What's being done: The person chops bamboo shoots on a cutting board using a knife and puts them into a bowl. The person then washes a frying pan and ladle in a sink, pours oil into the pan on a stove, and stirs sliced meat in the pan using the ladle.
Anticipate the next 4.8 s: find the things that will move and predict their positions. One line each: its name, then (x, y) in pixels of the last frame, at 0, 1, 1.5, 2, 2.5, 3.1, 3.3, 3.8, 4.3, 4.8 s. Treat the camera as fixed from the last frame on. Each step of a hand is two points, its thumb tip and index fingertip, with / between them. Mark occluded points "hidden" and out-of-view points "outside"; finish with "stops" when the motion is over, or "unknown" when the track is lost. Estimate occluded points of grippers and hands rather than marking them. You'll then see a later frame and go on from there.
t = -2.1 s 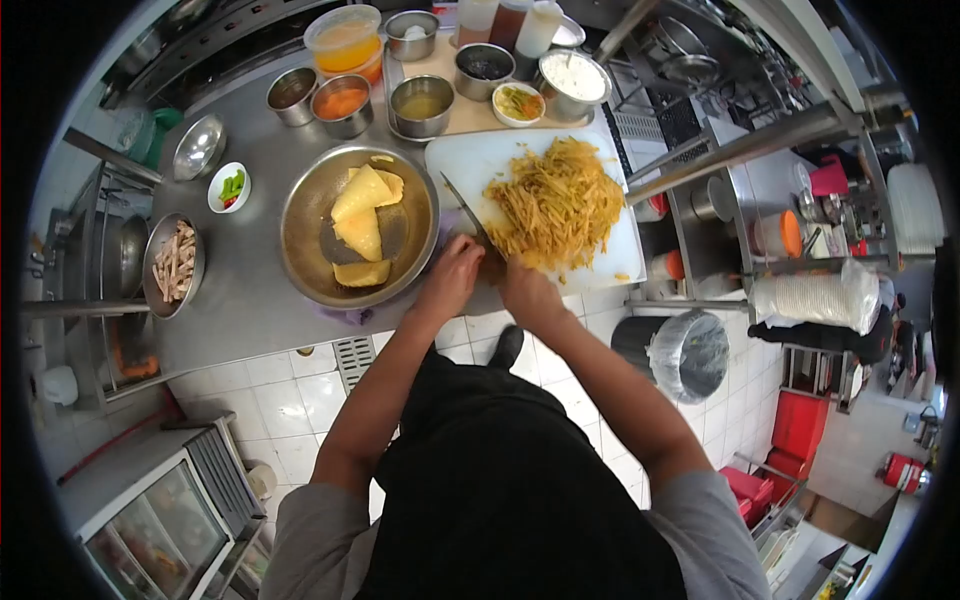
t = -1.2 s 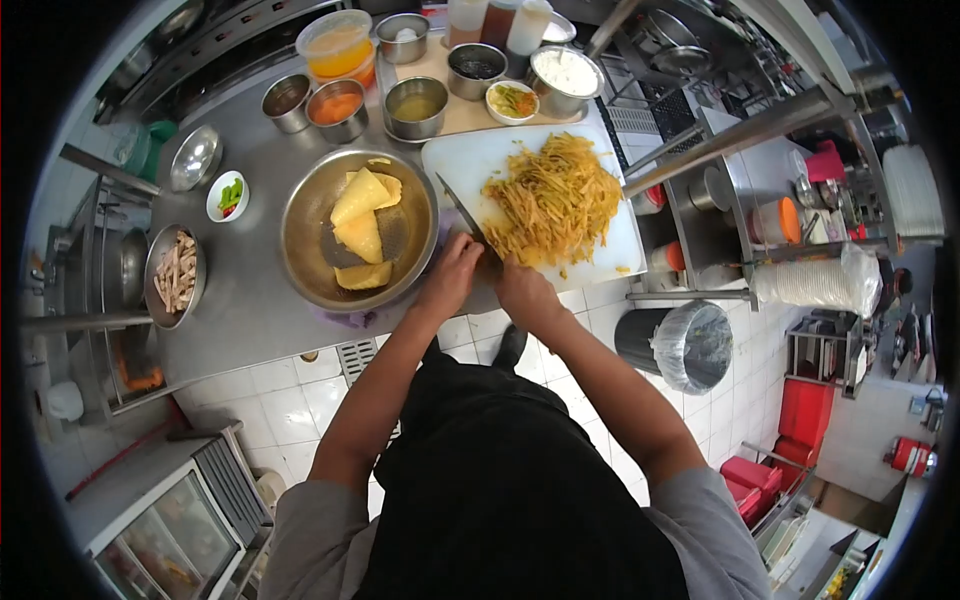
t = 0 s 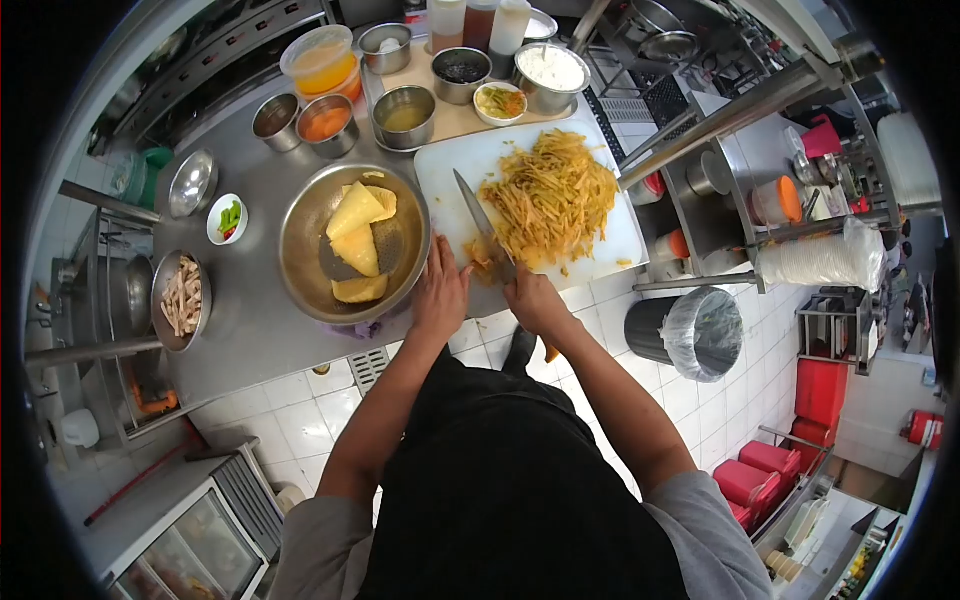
chef's knife with orange handle: (489, 234) (481, 242) (482, 242) (481, 236) (481, 235) (482, 237) (483, 247) (477, 240) (494, 228) (610, 279)
small bamboo shoot piece: (478, 262) (481, 267) (482, 268) (485, 265) (486, 265) (484, 267) (483, 270) (485, 267) (506, 259) hidden
left hand: (466, 267)/(440, 236) (463, 274)/(474, 258) (464, 272)/(478, 259) (469, 266)/(480, 250) (471, 265)/(479, 249) (471, 268)/(476, 253) (471, 274)/(476, 262) (476, 274)/(482, 263) (507, 292)/(505, 255) (553, 270)/(557, 233)
right hand: (511, 284)/(520, 277) (510, 292)/(521, 284) (516, 294)/(523, 282) (519, 290)/(527, 279) (511, 283)/(522, 272) (512, 283)/(522, 270) (509, 296)/(520, 284) (508, 292)/(516, 276) (533, 284)/(549, 268) (626, 316)/(648, 285)

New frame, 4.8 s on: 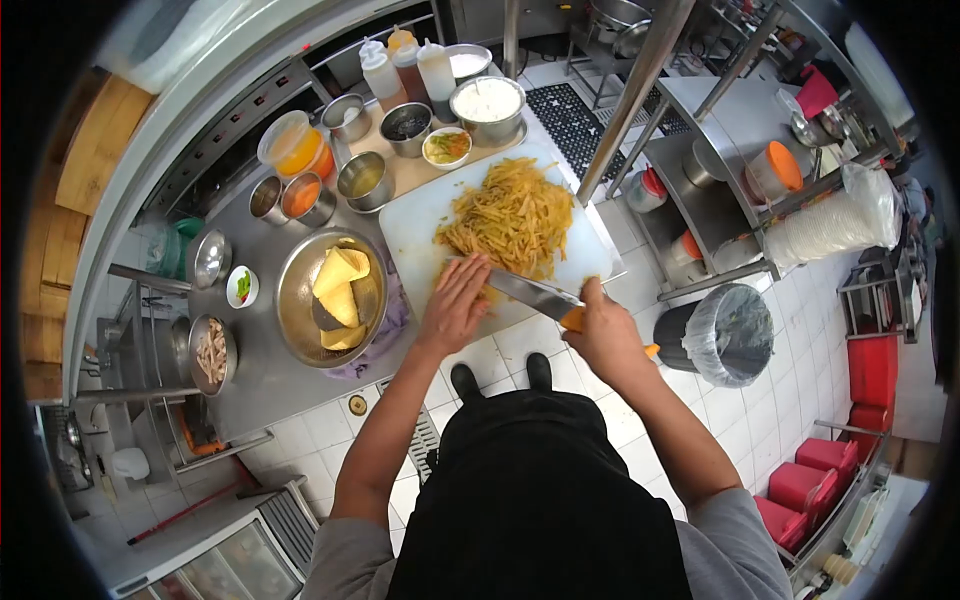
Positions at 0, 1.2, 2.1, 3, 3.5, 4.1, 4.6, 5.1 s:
chef's knife with orange handle: (546, 300) (526, 261) (578, 253) (577, 252) (545, 262) (593, 248) (600, 244) (598, 213)
cone-shaped bamboo shoot chunk: (334, 270) (346, 264) (464, 175) stops
triangular bamboo shoot chunk: (339, 304) (337, 277) hidden (413, 211) stops
ridged bamboo shoot chunk: (357, 264) (357, 264) (357, 264) (347, 265) (339, 255) (432, 192) stops
curved bamboo shoot wedge: (342, 337) (342, 337) (342, 337) (342, 337) (342, 337) (342, 337) (336, 291) (426, 227)
left hand: (490, 301)/(488, 265) (346, 290)/(322, 263) (419, 226)/(428, 202) (350, 293)/(329, 259) (353, 264)/(336, 247) (397, 227)/(384, 193) (341, 292)/(331, 271) (414, 222)/(405, 193)
right hand: (571, 335)/(589, 299) (545, 305)/(554, 304) (598, 298)/(605, 294) (608, 302)/(615, 297) (574, 319)/(583, 309) (607, 292)/(619, 287) (616, 292)/(628, 288) (608, 239)/(613, 229)

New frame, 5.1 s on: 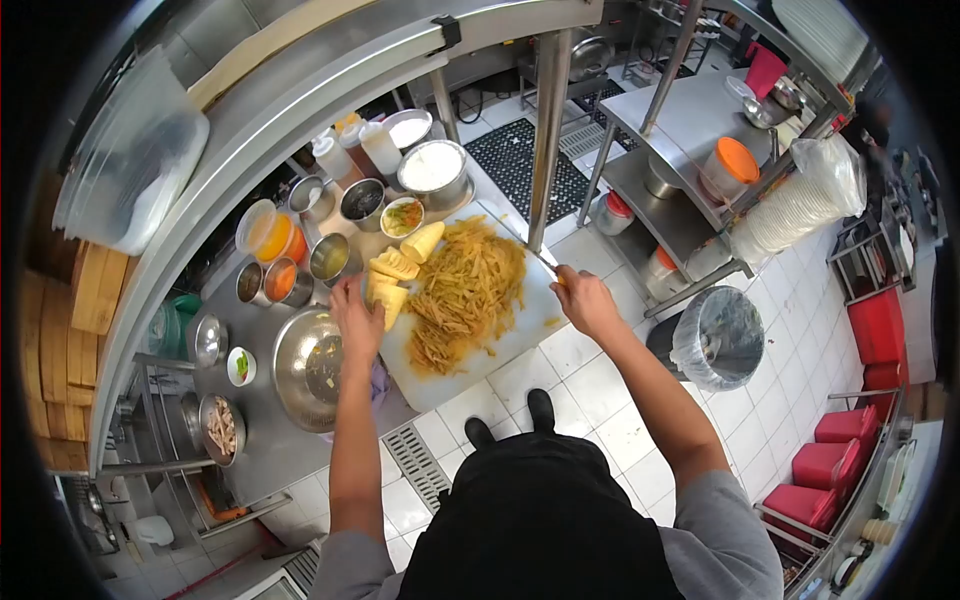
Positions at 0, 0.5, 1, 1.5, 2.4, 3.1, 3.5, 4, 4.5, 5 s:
chef's knife with orange handle: (543, 262) (506, 311) (499, 309) (443, 336) (371, 369) stops
large steel mixing bowl: (319, 369) (319, 369) (319, 369) (315, 371) (315, 404) stops
pile of shredded bamboo shoots: (465, 294) (465, 294) (465, 294) (465, 294) (465, 294) (465, 276) (472, 266) (314, 367) (321, 407) (321, 407)
handful of shredded bamboo shoots: hidden hidden hidden hidden hidden hidden hidden (427, 311) (427, 311) (471, 288)
left hand: (376, 301)/(364, 276) (523, 370)/(525, 314) (493, 380)/(490, 317) (332, 416)/(317, 398) (328, 467)/(297, 433) (477, 312)/(433, 261) (474, 294)/(428, 242) (327, 404)/(281, 378) (293, 425)/(290, 423) (438, 288)/(420, 272)
right hand: (556, 286)/(561, 275) (538, 338)/(523, 342) (523, 333)/(511, 325) (453, 405)/(443, 381) (399, 387)/(398, 356) (455, 279)/(466, 251) (455, 252)/(451, 239) (279, 392)/(277, 363) (300, 396)/(296, 387) (457, 226)/(460, 209)

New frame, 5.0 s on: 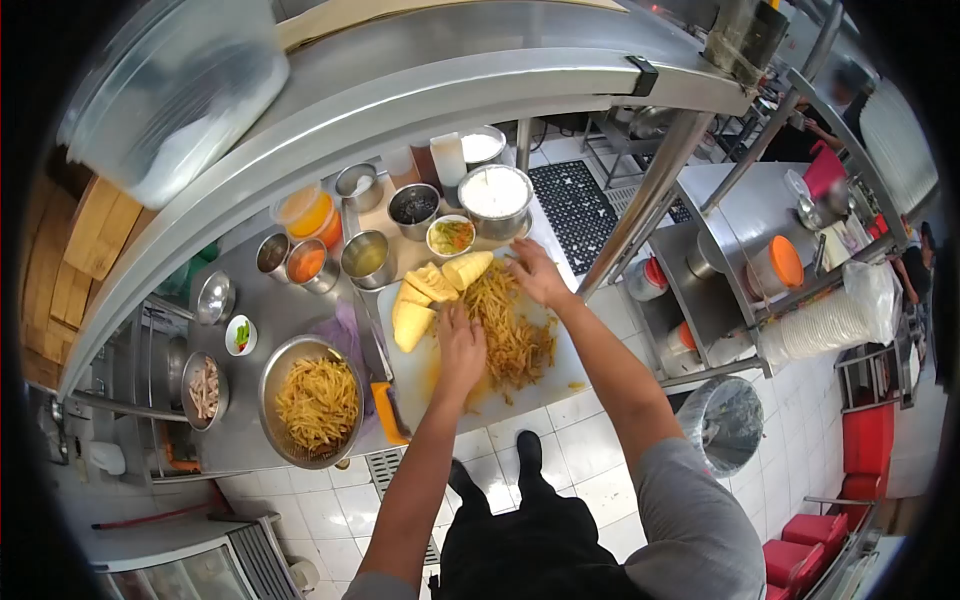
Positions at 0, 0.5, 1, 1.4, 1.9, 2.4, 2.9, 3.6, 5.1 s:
handful of shredded bamboo shoots: (510, 333) (511, 335) (509, 339) (498, 325) (277, 385) hidden hidden hidden hidden
small bunch of bamboo shreds: hidden hidden hidden hidden (485, 364) (485, 364) (485, 364) (478, 363) (461, 375)
left hand: (474, 322)/(459, 300) (472, 321)/(461, 298) (457, 353)/(444, 330) (487, 318)/(489, 305) (289, 382)/(282, 364) (443, 422)/(437, 405) (452, 361)/(443, 336) (458, 330)/(443, 302) (433, 397)/(428, 368)
right hand: (509, 262)/(515, 245) (496, 287)/(490, 277) (520, 282)/(522, 265) (499, 315)/(495, 301) (294, 368)/(283, 352) (535, 357)/(548, 332) (524, 287)/(534, 263) (472, 309)/(457, 289) (482, 368)/(480, 334)

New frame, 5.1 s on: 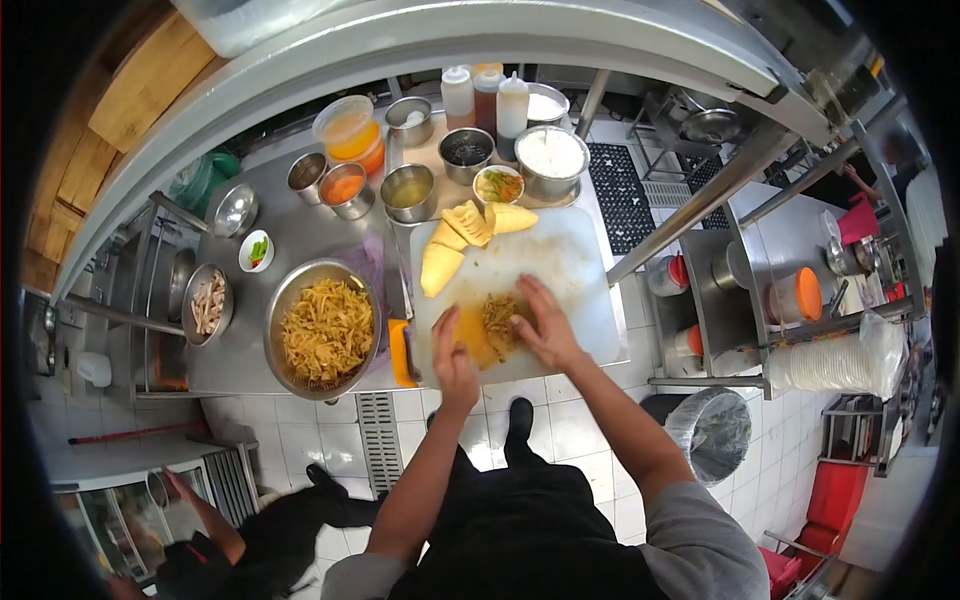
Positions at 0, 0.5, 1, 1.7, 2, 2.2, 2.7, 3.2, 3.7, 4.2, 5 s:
small bunch of bamboo shreds: (499, 324) (483, 398) (277, 361) hidden hidden hidden hidden hidden hidden hidden hidden
left hand: (460, 342)/(460, 311) (484, 383)/(504, 373) (298, 338)/(304, 326) (505, 391)/(525, 389) (394, 402)/(414, 399) (291, 367)/(298, 348) (197, 478)/(209, 489) (186, 452)/(192, 460) (182, 455)/(185, 460) (168, 327)/(169, 333) (220, 240)/(221, 242)
right hand: (511, 322)/(516, 288) (476, 390)/(473, 380) (303, 333)/(299, 325) (525, 385)/(520, 375) (446, 389)/(439, 385) (305, 349)/(294, 340) (273, 422)/(270, 413) (180, 404)/(184, 401) (125, 328)/(142, 326) (126, 326)/(138, 321) (133, 334)/(138, 336)

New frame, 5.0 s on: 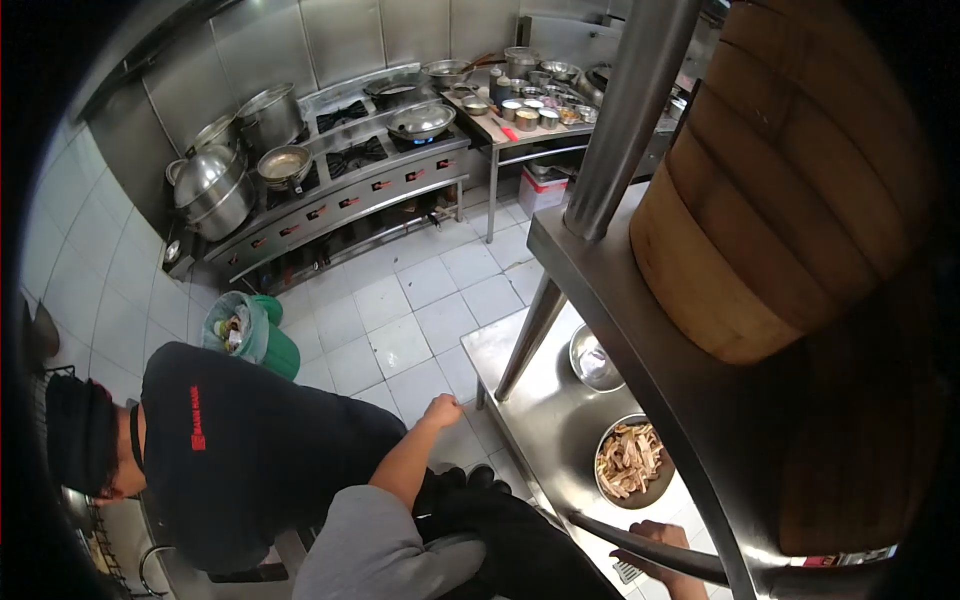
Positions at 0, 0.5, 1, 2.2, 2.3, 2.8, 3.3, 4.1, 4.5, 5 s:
left hand: (461, 403)/(454, 406) (427, 373)/(417, 374) (368, 361)/(363, 370) (227, 277)/(234, 285) (211, 283)/(219, 290) (142, 386)/(150, 383) (128, 395)/(132, 394) (183, 531)/(181, 516) (156, 503)/(155, 491) (187, 511)/(193, 521)
right hand: (609, 557)/(634, 543) (563, 511)/(590, 510) (471, 331)/(499, 335) (373, 274)/(395, 271) (370, 266)/(391, 262) (258, 233)/(264, 225) (159, 332)/(164, 332) (159, 465)/(163, 472) (166, 518)/(167, 522) (181, 455)/(180, 459)

